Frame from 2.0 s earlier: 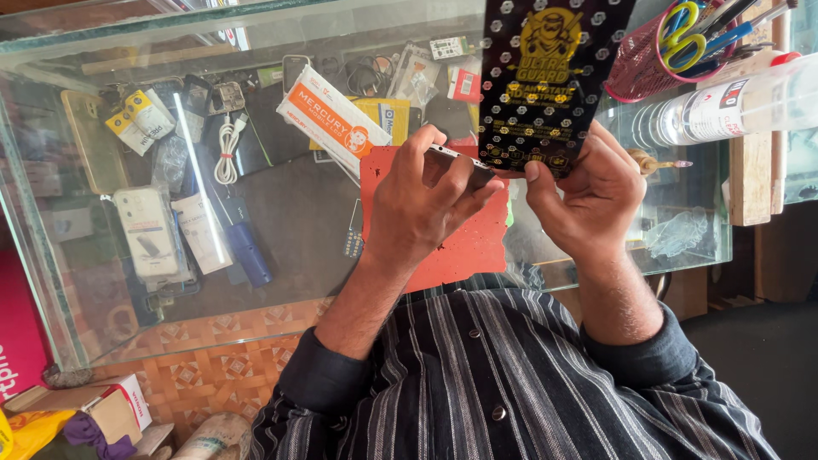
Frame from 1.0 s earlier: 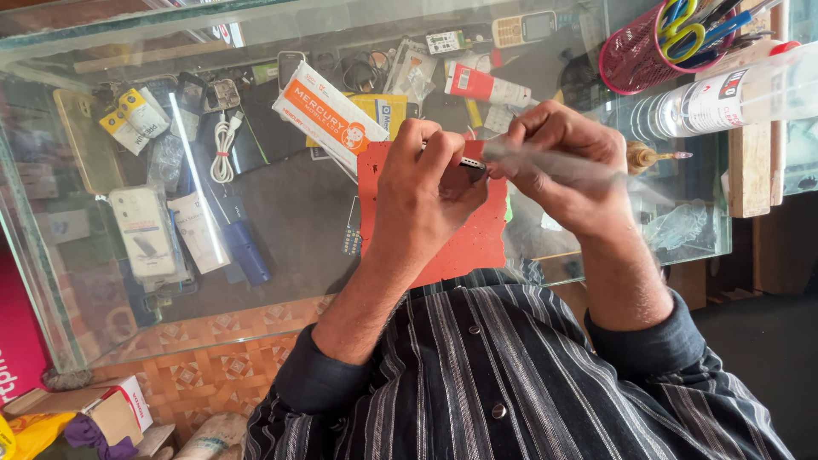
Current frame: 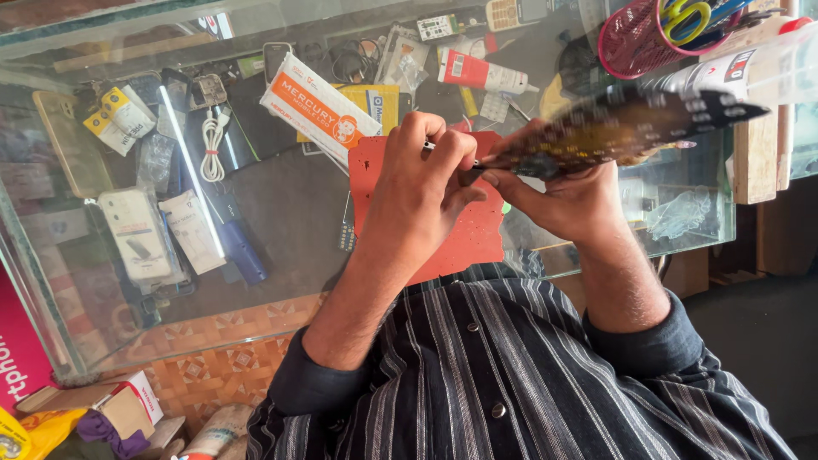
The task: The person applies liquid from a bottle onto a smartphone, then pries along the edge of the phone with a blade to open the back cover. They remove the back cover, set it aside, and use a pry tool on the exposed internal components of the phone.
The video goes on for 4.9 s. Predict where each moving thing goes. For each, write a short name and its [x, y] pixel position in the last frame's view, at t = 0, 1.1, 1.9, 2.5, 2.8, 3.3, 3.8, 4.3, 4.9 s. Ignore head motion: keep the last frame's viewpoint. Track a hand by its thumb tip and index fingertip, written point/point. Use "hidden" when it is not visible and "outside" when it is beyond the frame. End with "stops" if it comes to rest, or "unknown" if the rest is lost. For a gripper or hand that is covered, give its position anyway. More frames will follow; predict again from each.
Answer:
smartphone body: [458, 158] [421, 161] [369, 146] [361, 148] [361, 149] [362, 135] [364, 140] [369, 150] [361, 148]
silver phone back cover: hidden [417, 178] [361, 161] [357, 162] [362, 162] [362, 151] [365, 156] [371, 167] [364, 163]
black and gold SRV plastic card: [613, 130] [553, 156] [477, 111] [451, 150] [491, 146] [536, 94] [532, 103] [521, 147] [517, 151]
left hand: [482, 192]/[467, 155] [451, 193]/[423, 154] [361, 130]/[319, 129] [343, 135]/[304, 129] [330, 137]/[292, 135] [323, 122]/[298, 131] [327, 133]/[301, 134] [332, 145]/[304, 141] [329, 141]/[298, 137]
right hand: [490, 178]/[498, 163] [457, 191]/[458, 180] [420, 177]/[423, 154] [422, 187]/[422, 149] [442, 179]/[437, 170] [459, 153]/[460, 140] [452, 158]/[454, 146] [445, 179]/[449, 170] [439, 175]/[450, 178]

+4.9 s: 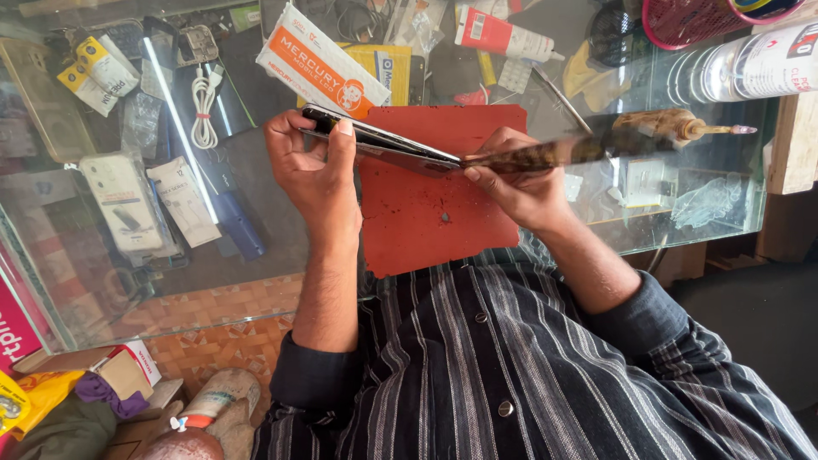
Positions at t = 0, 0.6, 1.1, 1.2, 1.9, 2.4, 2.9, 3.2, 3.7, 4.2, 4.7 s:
smartphone body: [383, 137] [389, 137] [388, 140] [388, 139] [389, 147] [382, 158] [398, 123] [392, 125] [434, 121] [496, 118] [482, 138]
silver phone back cover: [386, 155] [384, 153] [380, 157] [380, 156] [381, 164] [377, 170] [395, 144] [392, 133] [433, 123] [516, 128] [499, 139]
black and gold SRV plastic card: [569, 149] [532, 210] [519, 186] [516, 192] [514, 188] [496, 165] [578, 82] [527, 86] stops
left hand: [346, 127]/[309, 122] [350, 136]/[317, 120] [346, 138]/[312, 120] [346, 140]/[314, 119] [350, 147]/[322, 129] [345, 153]/[320, 136] [351, 105]/[334, 110] [334, 112]/[337, 119] [343, 151]/[357, 141] [493, 228]/[487, 187] [473, 219]/[491, 180]
right hand: [471, 171]/[485, 175] [468, 181]/[462, 168] [460, 185]/[468, 178] [458, 180]/[468, 175] [460, 186]/[471, 182] [449, 196]/[458, 174] [501, 151]/[506, 132] [512, 159]/[529, 117] [509, 172]/[510, 121] [537, 116]/[524, 87] [488, 184]/[471, 140]

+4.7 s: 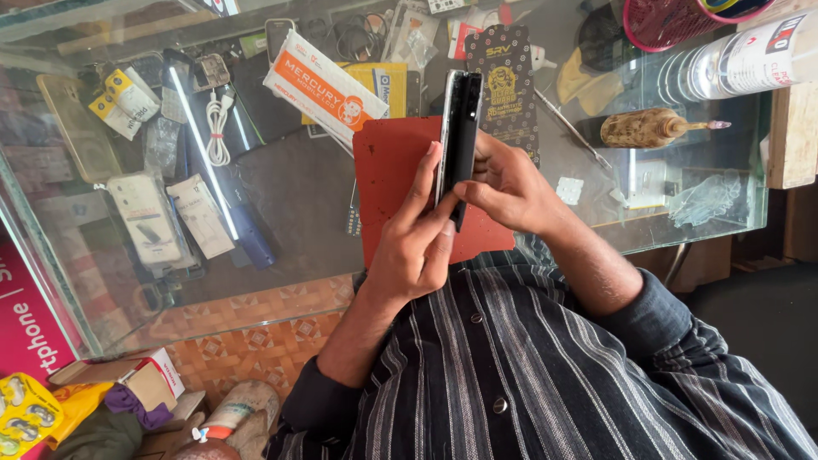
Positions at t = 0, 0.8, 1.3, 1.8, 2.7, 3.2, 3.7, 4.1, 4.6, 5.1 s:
smartphone body: [452, 147] [394, 183] [387, 201] [386, 200] [374, 203] [373, 223] [374, 231] [382, 236] [391, 239] [399, 243]
silver phone back cover: [468, 147] [392, 176] [390, 184] [386, 180] [374, 201] [373, 222] [374, 229] [382, 234] [391, 239] [399, 243]
left hand: [446, 223]/[461, 186] [406, 208]/[393, 147] [403, 207]/[372, 141] [370, 228]/[366, 146] [365, 217]/[340, 159] [337, 257]/[338, 185] [333, 263]/[340, 192] [338, 277]/[347, 199] [339, 278]/[359, 204] [342, 295]/[370, 208]
right hand: [461, 190]/[445, 149] [417, 229]/[408, 200] [423, 222]/[419, 208] [429, 202]/[445, 195] [457, 245]/[442, 151] [460, 221]/[441, 174] [464, 219]/[445, 177] [474, 218]/[451, 183] [481, 219]/[462, 184] [484, 221]/[471, 190]

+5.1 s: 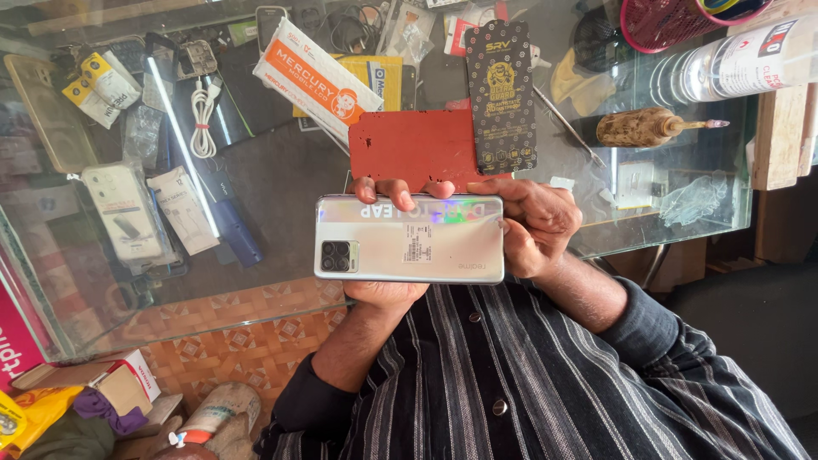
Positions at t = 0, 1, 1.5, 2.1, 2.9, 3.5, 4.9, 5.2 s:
smartphone body: [409, 239] [404, 251] [385, 232] [396, 222] [394, 183] [408, 210] [396, 167] [402, 174]
silver phone back cover: [409, 239] [404, 251] [385, 232] [396, 221] [394, 183] [411, 212] [390, 170] [394, 176]
left hand: [349, 296]/[377, 201] [343, 296]/[394, 200] [340, 275]/[371, 182] [340, 219]/[394, 170] [317, 175]/[311, 131] [414, 161]/[383, 134] [444, 189]/[325, 113] [457, 216]/[317, 105]
right hand: [501, 216]/[485, 184] [530, 201]/[501, 202] [479, 245]/[464, 211] [489, 219]/[476, 219] [492, 232]/[476, 182] [452, 274]/[435, 152] [476, 228]/[467, 172] [475, 244]/[453, 159]

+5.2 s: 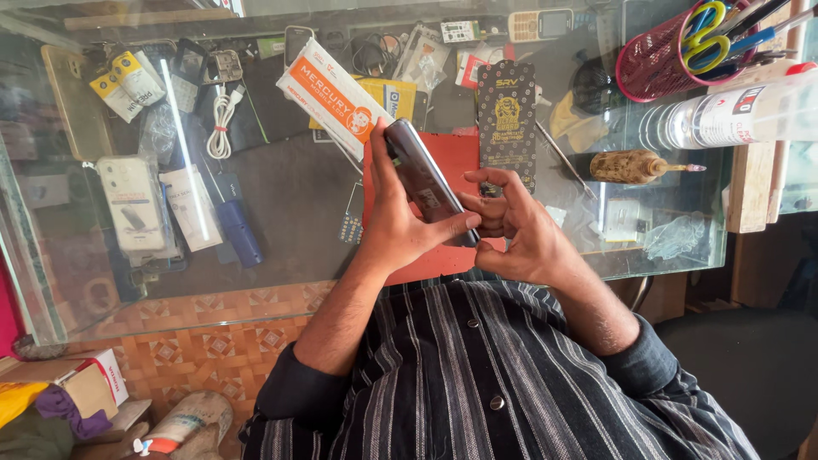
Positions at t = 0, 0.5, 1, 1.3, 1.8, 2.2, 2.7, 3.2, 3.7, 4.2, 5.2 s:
smartphone body: [432, 183] [441, 201] [455, 199] [463, 206] [459, 202] [463, 204] [464, 208] [466, 206] [469, 200] [468, 200] [479, 205]
silver phone back cover: [426, 184] [435, 201] [445, 199] [454, 206] [450, 202] [453, 204] stops
left hand: [474, 220]/[371, 122] [465, 279]/[397, 136] [468, 273]/[410, 143] [464, 284]/[431, 147] [459, 282]/[433, 142] [467, 284]/[432, 145] [468, 290]/[430, 152] [469, 287]/[432, 151] [468, 277]/[440, 145] [470, 276]/[429, 147] [475, 279]/[427, 150]
right hand: [486, 245]/[474, 175] [466, 260]/[460, 160] [464, 256]/[473, 141] [464, 265]/[476, 131] [462, 254]/[474, 130] [466, 263]/[475, 130] [469, 274]/[475, 138] [471, 270]/[476, 140] [476, 254]/[494, 146] [473, 230]/[487, 169] [487, 201]/[506, 151]

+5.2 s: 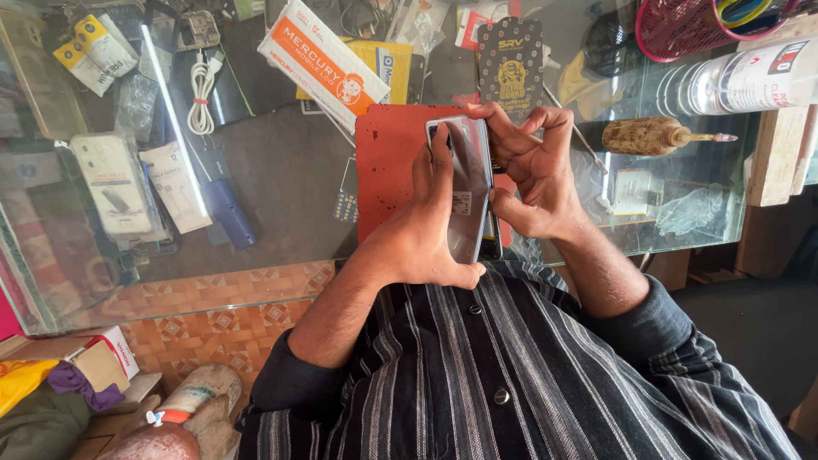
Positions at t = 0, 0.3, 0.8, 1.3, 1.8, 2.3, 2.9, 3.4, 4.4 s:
smartphone body: [488, 192] [495, 206] [504, 198] [502, 202] [500, 191] [485, 190] [510, 190] [450, 220] [471, 196]
silver phone back cover: [465, 189] [477, 203] [481, 196] [483, 200] [477, 188] [406, 155] [268, 147] [254, 159] [254, 159]
left hand: [483, 273]/[429, 128] [493, 284]/[443, 137] [490, 278]/[448, 135] [490, 285]/[458, 138] [478, 272]/[459, 127] [374, 180]/[389, 150] [228, 157]/[218, 139] [280, 189]/[227, 179] [444, 235]/[420, 178]
right hand: [498, 187]/[522, 130] [497, 174]/[527, 118] [502, 202]/[501, 108] [509, 169]/[515, 136] [517, 107]/[501, 107] [494, 142]/[474, 110] [500, 140]/[466, 113] [419, 206]/[388, 183] [552, 122]/[585, 80]

